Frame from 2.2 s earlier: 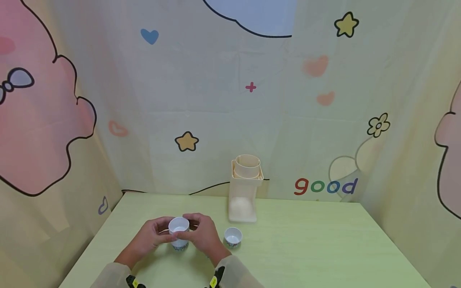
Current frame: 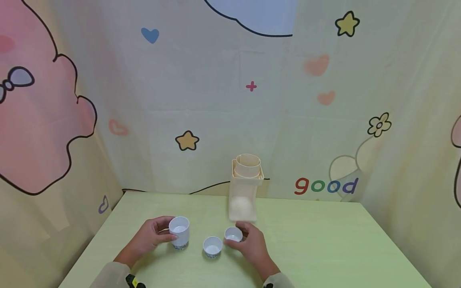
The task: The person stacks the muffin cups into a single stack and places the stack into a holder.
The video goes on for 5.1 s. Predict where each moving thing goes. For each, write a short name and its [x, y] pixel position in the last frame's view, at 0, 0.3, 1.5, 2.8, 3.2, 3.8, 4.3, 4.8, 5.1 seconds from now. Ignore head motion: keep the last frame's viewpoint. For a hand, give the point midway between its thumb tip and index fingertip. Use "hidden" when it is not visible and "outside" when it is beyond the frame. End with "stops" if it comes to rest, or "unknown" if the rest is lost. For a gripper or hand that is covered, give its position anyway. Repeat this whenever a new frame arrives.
white patterned muffin cup: [233, 236] [234, 236] [229, 230] [200, 219] [191, 217] [182, 220] [180, 222] stops
right hand: [232, 227] [234, 228] [229, 222] [203, 212] [195, 211] [187, 211] [185, 213] [185, 217] [185, 219]

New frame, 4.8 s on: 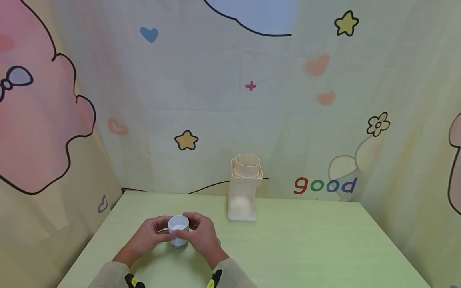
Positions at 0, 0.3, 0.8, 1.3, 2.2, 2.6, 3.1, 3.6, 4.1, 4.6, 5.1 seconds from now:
white patterned muffin cup: [210, 248] [210, 248] [210, 248] [210, 248] [213, 246] [212, 240] [207, 229] [201, 221] [194, 215] [185, 216] [180, 219]
right hand: [184, 217] [184, 218] [194, 215] [212, 230] [214, 238] [213, 230] [209, 220] [204, 212] [198, 207] [190, 208] [186, 210]

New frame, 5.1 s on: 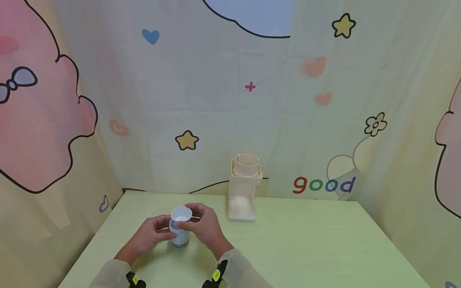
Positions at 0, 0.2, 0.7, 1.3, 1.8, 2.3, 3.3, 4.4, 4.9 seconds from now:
stack of white patterned muffin cups: [180, 235] [180, 235] [180, 234] [180, 231] [179, 230] [180, 232] [180, 232] [202, 212] [208, 198]
left hand: [184, 220] [184, 220] [184, 220] [184, 219] [183, 216] [184, 217] [183, 217] [203, 198] [209, 185]
right hand: [186, 209] [186, 209] [184, 214] [185, 215] [189, 215] [188, 217] [189, 218] [210, 198] [217, 185]

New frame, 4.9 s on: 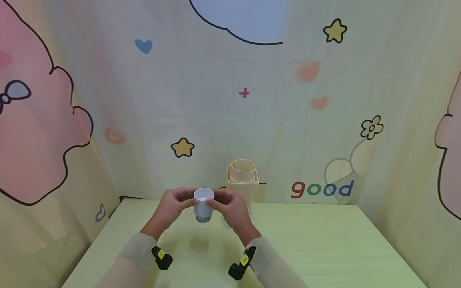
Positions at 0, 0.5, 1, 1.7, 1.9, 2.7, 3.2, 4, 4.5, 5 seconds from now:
stack of white patterned muffin cups: [204, 205] [215, 183] [227, 166] [238, 157] [240, 155] [243, 157] [242, 161] stops
left hand: [204, 192] [216, 171] [226, 156] [237, 146] [238, 145] [242, 148] [242, 155] [242, 158] [242, 161] [243, 162]
right hand: [212, 192] [223, 172] [233, 156] [244, 146] [246, 144] [249, 149] [249, 154] [249, 158] [249, 161] [250, 162]

